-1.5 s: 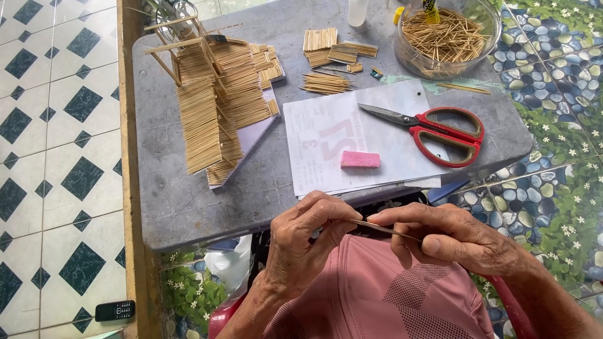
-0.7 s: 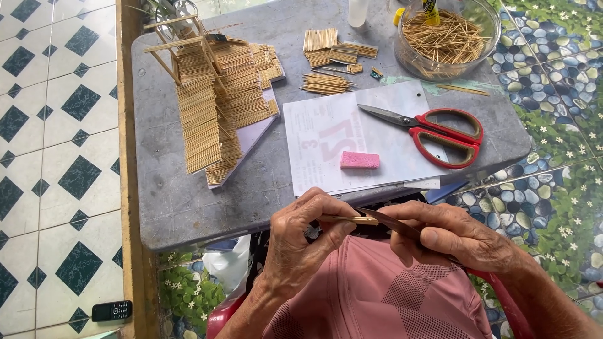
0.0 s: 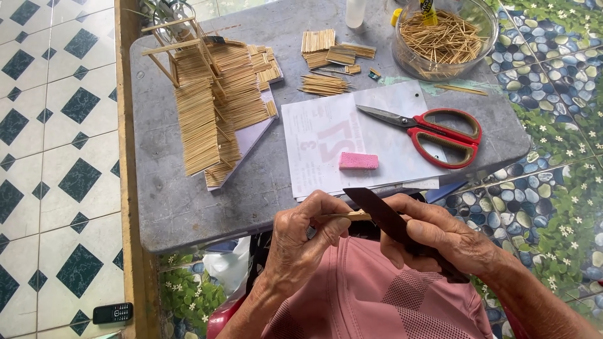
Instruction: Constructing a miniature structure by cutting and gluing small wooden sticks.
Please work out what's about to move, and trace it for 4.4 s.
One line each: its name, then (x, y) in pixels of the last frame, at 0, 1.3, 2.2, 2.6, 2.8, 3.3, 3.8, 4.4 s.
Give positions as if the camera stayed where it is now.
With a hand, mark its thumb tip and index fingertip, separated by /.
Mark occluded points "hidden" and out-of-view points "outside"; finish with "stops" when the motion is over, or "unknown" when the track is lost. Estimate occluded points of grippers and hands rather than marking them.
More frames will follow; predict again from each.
dark kitchen knife with black handle: (403, 234) (401, 233) (390, 212) (388, 212) (387, 214) (385, 216) stops
narrow panel of glued toothpicks: (349, 217) (348, 219) (347, 203) stops
left hand: (350, 220)/(348, 219) (349, 224)/(349, 226) (344, 206)/(352, 200) (343, 205)/(356, 189) stops
right hand: (405, 223)/(367, 215) (404, 219)/(375, 223) (386, 208)/(374, 213) (382, 208)/(372, 216) (379, 211)/(362, 205) (376, 211)/(366, 222) (374, 211)/(364, 207) (370, 211)/(364, 227)

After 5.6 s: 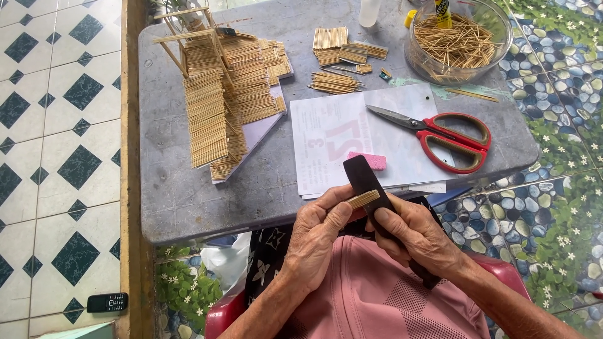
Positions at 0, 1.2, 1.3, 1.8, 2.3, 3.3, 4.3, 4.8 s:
dark kitchen knife with black handle: (389, 220) (549, 155) (554, 164) (549, 163) (551, 164) (548, 169) (430, 202) (426, 204)
narrow panel of glued toothpicks: (361, 200) (520, 140) (522, 144) (522, 144) (527, 143) (531, 143) (410, 191) (393, 189)
left hand: (351, 204)/(365, 186) (373, 210)/(383, 199) (371, 212)/(378, 200) (361, 211)/(372, 203) (358, 211)/(369, 203) (363, 214)/(375, 204) (363, 210)/(377, 201) (360, 209)/(371, 195)
right hand: (379, 212)/(372, 229) (540, 163)/(550, 162) (541, 169)/(550, 167) (537, 169)/(544, 169) (539, 167)/(547, 169) (539, 171)/(543, 170) (430, 213)/(410, 180) (412, 227)/(409, 164)

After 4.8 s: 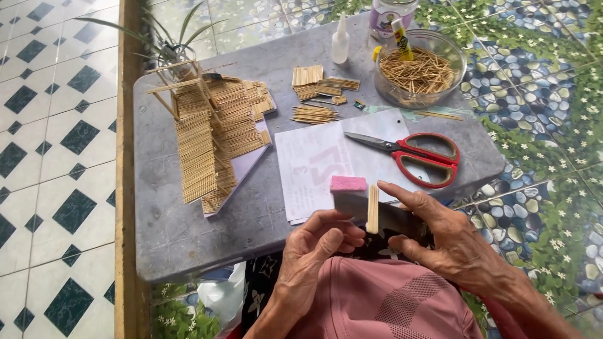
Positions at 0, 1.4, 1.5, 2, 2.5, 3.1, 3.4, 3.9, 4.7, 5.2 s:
dark kitchen knife with black handle: (403, 220) (511, 183) (513, 180) (517, 189) (379, 198) (368, 205) (376, 209) (348, 231) (359, 228) (362, 230)
narrow panel of glued toothpicks: (372, 208) (495, 161) (495, 160) (512, 143) (385, 158) (365, 157) (357, 171) (324, 215) (330, 215) (337, 223)
left hand: (339, 230)/(351, 215) (348, 235)/(359, 228) (348, 235)/(359, 229) (353, 234)/(364, 228) (382, 257)/(390, 248) (380, 258)/(390, 249) (335, 224)/(335, 224) (316, 217)/(324, 211) (322, 223)/(320, 200) (335, 235)/(333, 203)
right hand: (394, 243)/(384, 184) (506, 191)/(515, 191) (508, 189)/(518, 190) (516, 173)/(482, 175) (382, 192)/(350, 185) (370, 220)/(343, 208) (377, 215)/(360, 228) (353, 236)/(333, 228) (349, 251)/(337, 189) (353, 243)/(335, 195)

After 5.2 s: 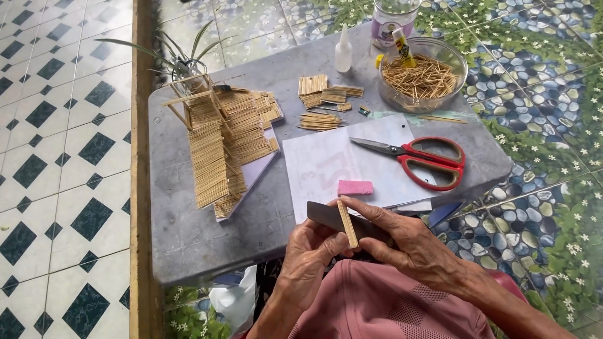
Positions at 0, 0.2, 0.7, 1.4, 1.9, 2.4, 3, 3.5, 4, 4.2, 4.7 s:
left hand: (346, 235)/(343, 206) (346, 236)/(347, 217) (347, 236)/(353, 218) (339, 233)/(349, 211) (337, 235)/(350, 212) (342, 237)/(349, 212) (342, 243)/(352, 217) (344, 244)/(351, 221) (344, 248)/(352, 231) (346, 238)/(353, 226) (346, 241)/(351, 224)

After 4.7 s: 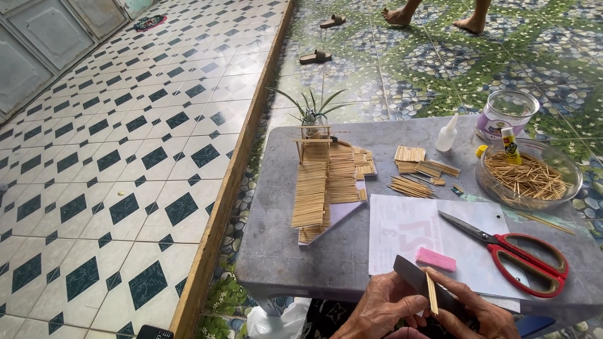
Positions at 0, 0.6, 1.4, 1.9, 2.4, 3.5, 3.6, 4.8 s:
dark kitchen knife with black handle: (448, 300) (444, 301) (443, 296) (445, 297) (451, 298) (444, 290) (444, 290) (499, 274)
narrow panel of glued toothpicks: (432, 294) (429, 295) (428, 293) (431, 294) (449, 291) (429, 290) (429, 290) (414, 273)
small white paper strip: hidden hidden hidden hidden (421, 288) (407, 300) (406, 300) (394, 284)
left hand: (431, 298)/(435, 286) (423, 293)/(428, 284) (423, 298)/(431, 282) (419, 295)/(430, 287) (422, 291)/(422, 284) (424, 288)/(423, 282) (424, 290)/(422, 284) (413, 281)/(411, 270)
right hand: (435, 310)/(432, 269) (436, 309)/(432, 268) (435, 306)/(433, 268) (439, 310)/(433, 271) (449, 308)/(438, 271) (441, 301)/(428, 276) (445, 298)/(429, 274) (478, 283)/(482, 241)

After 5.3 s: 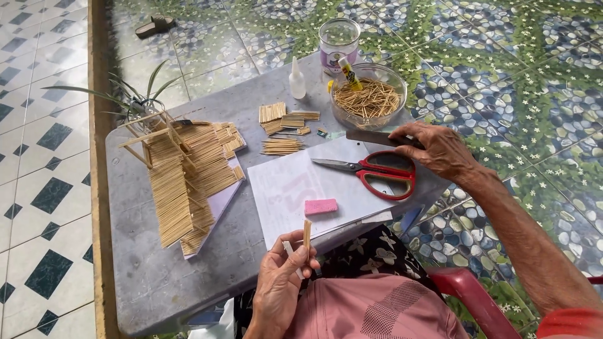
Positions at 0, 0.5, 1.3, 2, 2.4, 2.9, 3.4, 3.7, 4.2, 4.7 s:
dark kitchen knife with black handle: (405, 141) (394, 148) (385, 151) stops
narrow panel of glued toothpicks: (307, 238) (308, 240) (313, 253) (305, 263) (314, 245) (306, 246) (305, 246) (311, 241) (318, 258) (320, 255)
left hand: (307, 248)/(306, 236) (308, 249)/(307, 237) (314, 255)/(309, 245) (305, 254)/(311, 244) (314, 253)/(310, 245) (309, 248)/(307, 249) (302, 244)/(302, 249) (280, 238)/(310, 241) (318, 259)/(320, 269) (320, 261)/(318, 263)
right hand: (398, 150)/(392, 137) (383, 152)/(375, 145) (331, 247)/(305, 234) (319, 247)/(301, 253) (324, 247)/(323, 248) (318, 252)/(319, 253) (320, 253)/(321, 255) (330, 236)/(320, 234) (339, 255)/(317, 251) (327, 247)/(324, 245)

